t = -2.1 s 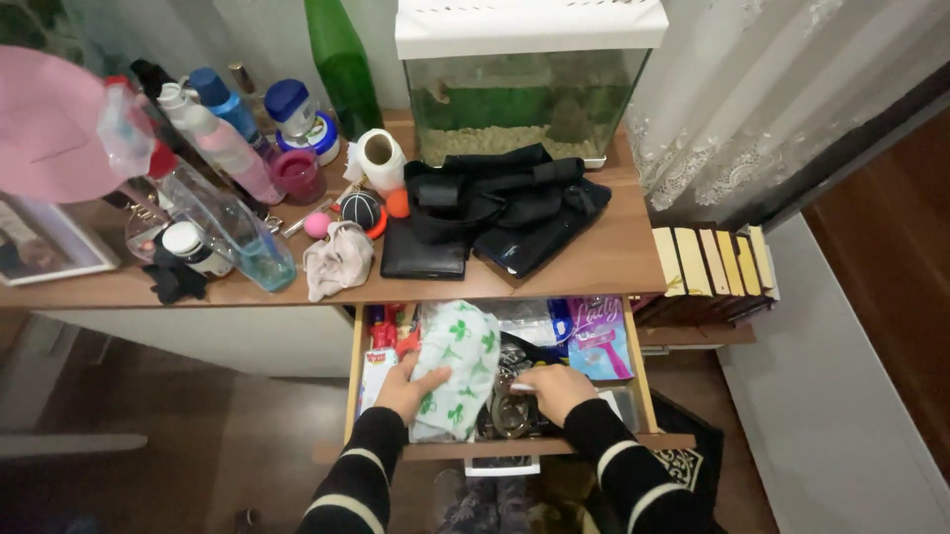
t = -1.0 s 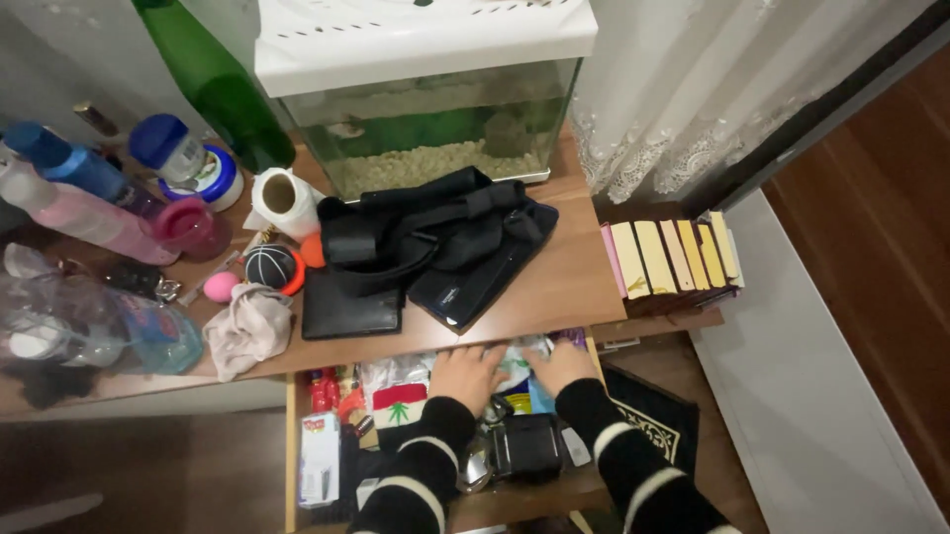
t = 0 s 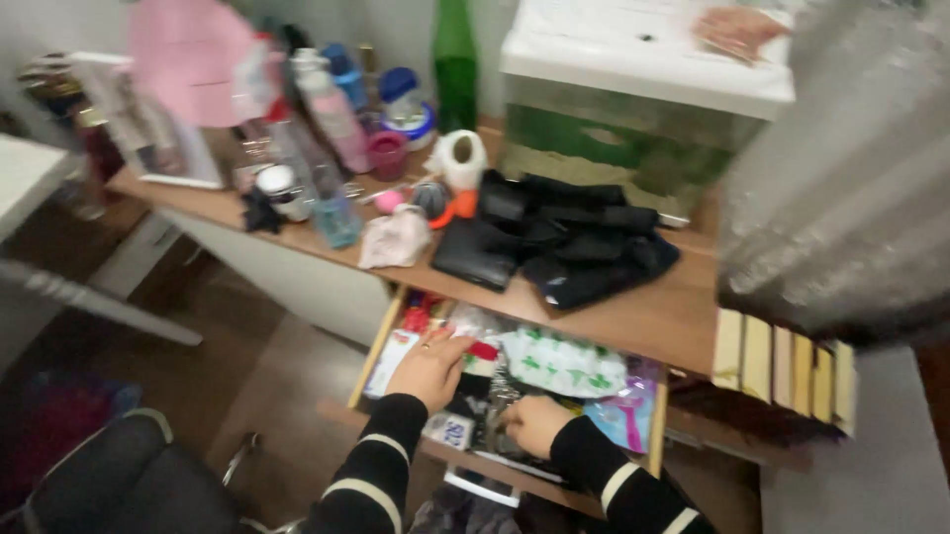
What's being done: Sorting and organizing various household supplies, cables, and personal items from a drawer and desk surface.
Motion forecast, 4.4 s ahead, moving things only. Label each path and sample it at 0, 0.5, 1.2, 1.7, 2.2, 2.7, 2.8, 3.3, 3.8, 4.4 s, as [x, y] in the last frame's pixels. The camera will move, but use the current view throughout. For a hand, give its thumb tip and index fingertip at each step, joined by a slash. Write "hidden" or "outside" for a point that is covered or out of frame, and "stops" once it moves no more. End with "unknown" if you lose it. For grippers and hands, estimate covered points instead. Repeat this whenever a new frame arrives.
short beige cable: hidden outside outside outside [94, 489] [243, 357] [306, 350] [463, 383] [473, 394] [473, 394]
left hand: [453, 364]/[472, 342] [199, 508]/[211, 474] outside outside outside [190, 391]/[214, 371] [263, 379]/[285, 368] [406, 399]/[442, 390] [427, 349]/[463, 338] [436, 268]/[456, 252]
right hand: [513, 427]/[499, 428] [220, 469]/[208, 463] outside outside [103, 518]/[106, 513] [267, 389]/[262, 380] [328, 381]/[325, 373] [489, 402]/[486, 402] [511, 328]/[509, 325] [490, 277]/[483, 274]

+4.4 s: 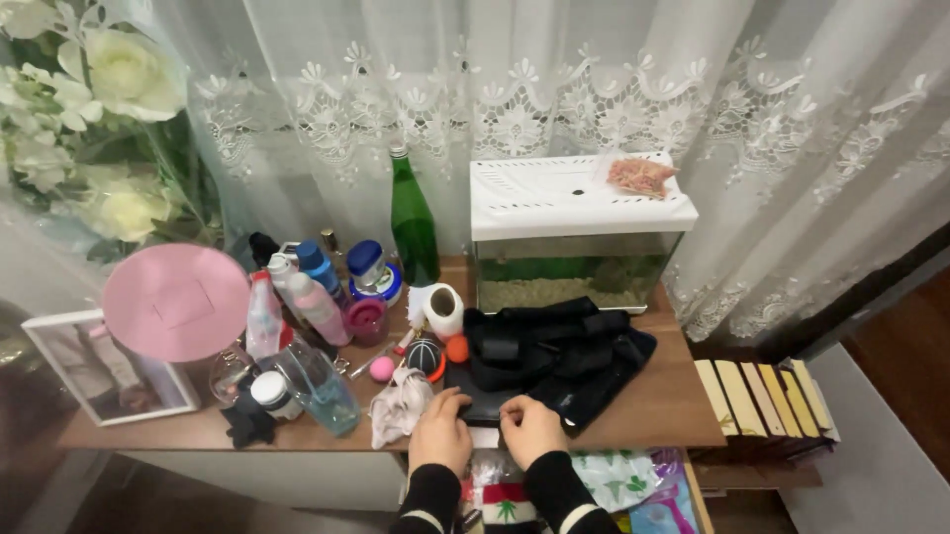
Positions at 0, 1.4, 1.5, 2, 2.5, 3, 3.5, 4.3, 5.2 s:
pale pink cloth: [398, 406] [679, 378] [680, 376] [665, 388] stops
black ball with white lines: [425, 355] [425, 355] [425, 355] [425, 355] [414, 360] [419, 359] [449, 391] [493, 452] [468, 491]
orange plastic ring: [433, 371] [433, 371] [433, 371] [433, 371] [409, 375] [408, 381] [432, 396] [474, 461] [450, 516]
orange ball: [457, 349] [457, 349] [457, 349] [457, 349] [457, 349] [457, 349] [457, 349] [447, 360] [437, 475]
left hand: [455, 426]/[468, 403] [563, 391]/[567, 374] [544, 403]/[554, 402] [445, 450]/[452, 453] [401, 447]/[407, 432] [415, 454]/[404, 418] [405, 407]/[410, 402] [448, 376]/[438, 348] [443, 485]/[434, 466]
right hand: [510, 418]/[500, 417] [667, 377]/[701, 400] [663, 382]/[692, 388] [552, 415]/[555, 390] [415, 391]/[410, 343] [405, 396]/[401, 356] [422, 410]/[441, 368] [476, 474]/[483, 434] [445, 512]/[459, 473]

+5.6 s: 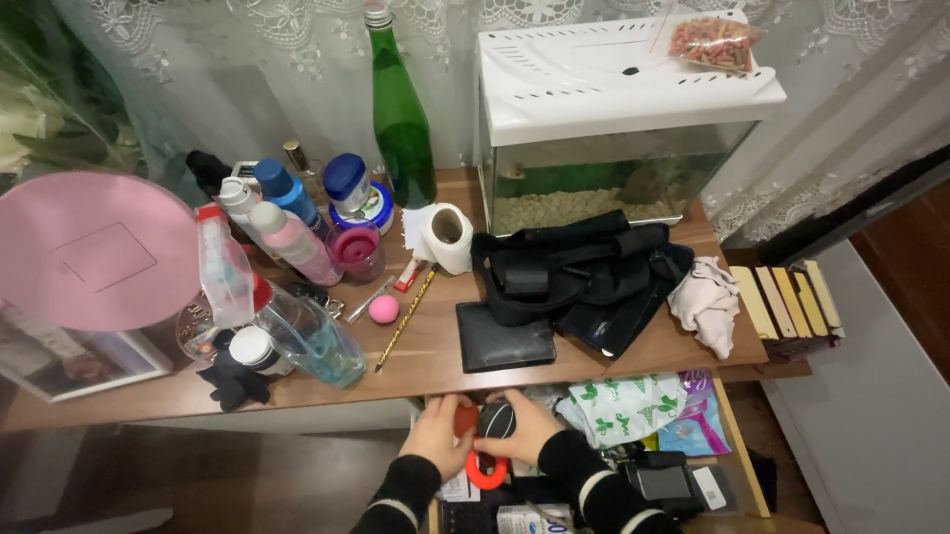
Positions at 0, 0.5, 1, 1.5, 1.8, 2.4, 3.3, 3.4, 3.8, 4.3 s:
black ball with white lines: [497, 420] [488, 401] [485, 402] [497, 403] hidden hidden hidden hidden hidden [508, 408]
orange ball: [465, 420] [449, 399] stops
pink ball: [384, 309] [384, 309] [384, 309] [384, 309] [384, 309] [381, 304] [418, 333] [420, 337] [412, 360] [402, 390]
yellow patterned pencil: [405, 319] [405, 319] [405, 319] [405, 319] [405, 319] hidden hidden hidden hidden [426, 352]
red and white lighter: [408, 274] [408, 274] [408, 274] [408, 274] [408, 274] [406, 283] [402, 295] [405, 295] [412, 293] [445, 355]
left hand: [470, 434]/[467, 407] [458, 398]/[440, 382] [457, 411]/[446, 400] [456, 412]/[442, 390] [438, 409]/[426, 425] [425, 351]/[385, 303] [428, 347]/[405, 323] [417, 347]/[406, 327] [422, 351]/[417, 339] [412, 394]/[398, 393]
right hand: [476, 447]/[490, 406] [467, 407]/[499, 379] [475, 419]/[498, 379] [480, 418]/[518, 389] [455, 400]/[496, 385] [413, 301]/[399, 276] [426, 317]/[434, 310] [421, 311]/[430, 295] [425, 311]/[436, 300] [468, 345]/[463, 341]

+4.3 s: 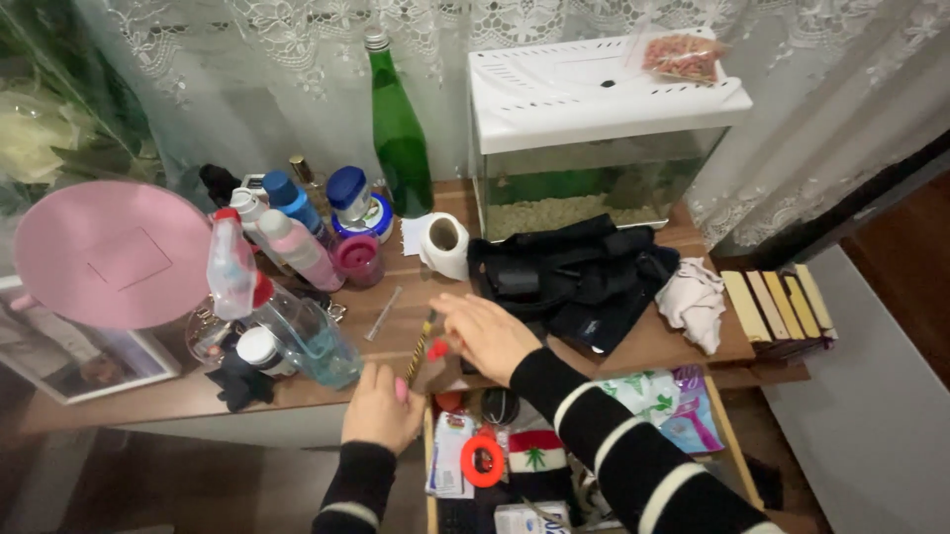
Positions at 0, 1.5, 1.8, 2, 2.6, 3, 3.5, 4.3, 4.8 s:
pink ball: [399, 390] [485, 527] [500, 530] stops
red and white lighter: [438, 350] [514, 497] [510, 499] [521, 498] stops
black leather wallet: [504, 336] [504, 336] [504, 336] [504, 336] [499, 341] [512, 342] [534, 342] hidden hidden
black brace with wide strap: [561, 274] [561, 274] [561, 274] [561, 274] [561, 274] [561, 274] [572, 275] [578, 293] [586, 327]
left hand: [409, 393]/[395, 392] outside/[496, 520] [511, 532]/[493, 503] [483, 485]/[481, 484] [463, 375]/[458, 362] [504, 348]/[503, 325] [529, 321]/[529, 246] [501, 326]/[530, 291] [495, 382]/[484, 324]
right hand: [461, 343]/[455, 338] [524, 508]/[526, 495] [524, 508]/[526, 497] [517, 474]/[509, 476] [527, 360]/[532, 350] [538, 344]/[537, 341] [551, 351]/[538, 336] [664, 231]/[620, 243] [681, 276]/[657, 274]

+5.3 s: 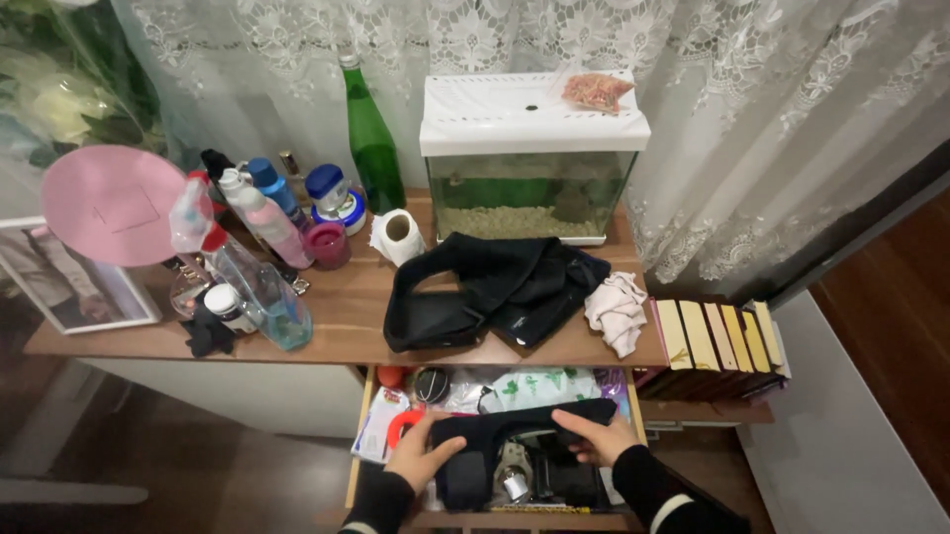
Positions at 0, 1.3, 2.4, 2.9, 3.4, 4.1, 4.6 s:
black brace with wide strap: [508, 438] [489, 456] stops
large black fabric piece: [505, 277] [490, 280] [520, 268] [513, 289] [510, 233] [527, 201] [533, 179]
left hand: [461, 440]/[452, 421] [447, 317]/[439, 306] [473, 225]/[480, 228] [520, 191]/[523, 195] [516, 305]/[466, 196] [503, 292]/[494, 254] [510, 298]/[492, 280]
right hand: [555, 413]/[571, 412] [480, 308]/[472, 288] [539, 180]/[550, 184] [484, 256]/[479, 172] [493, 174]/[498, 144] [530, 117]/[526, 103] [537, 113]/[537, 94]

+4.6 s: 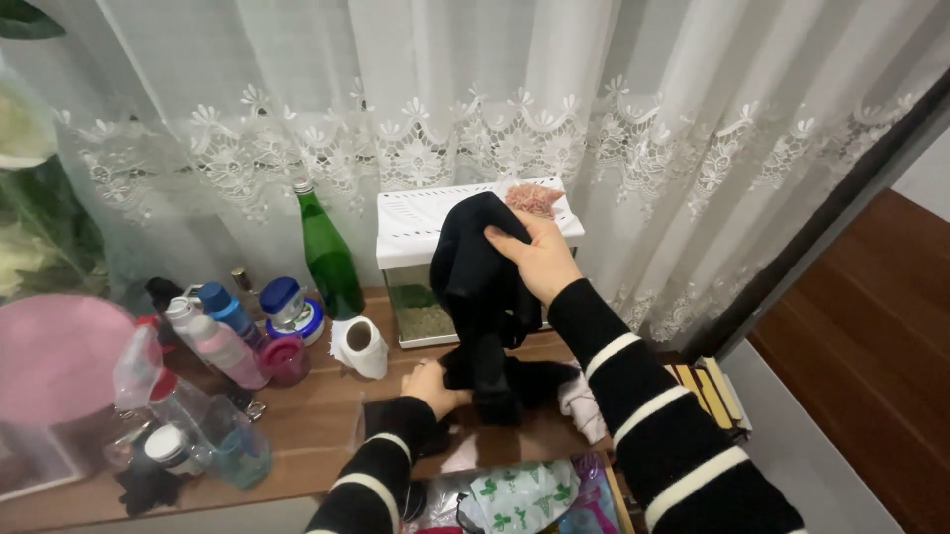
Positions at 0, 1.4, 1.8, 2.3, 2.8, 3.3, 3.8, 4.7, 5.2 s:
large black fabric piece: [484, 289] [496, 458] outside outside outside outside [577, 523] stops
black brace with white logo: [527, 386] [527, 386] [527, 386] [527, 386] [527, 386] [527, 386] [527, 386] [463, 376] outside
left hand: [475, 395]/[455, 378] [492, 487]/[461, 427] outside/[493, 499] outside/[554, 490] [514, 533]/[526, 498] [517, 522]/[530, 503] [505, 478]/[496, 479] [420, 450]/[438, 460] [398, 514]/[407, 497]
right hand: [480, 232]/[479, 215] [515, 406]/[523, 402] [555, 507]/[547, 495] [579, 532]/[608, 470] outside/[538, 497] outside/[543, 507] [512, 433]/[500, 401] [515, 400]/[485, 353] outside/[504, 521]

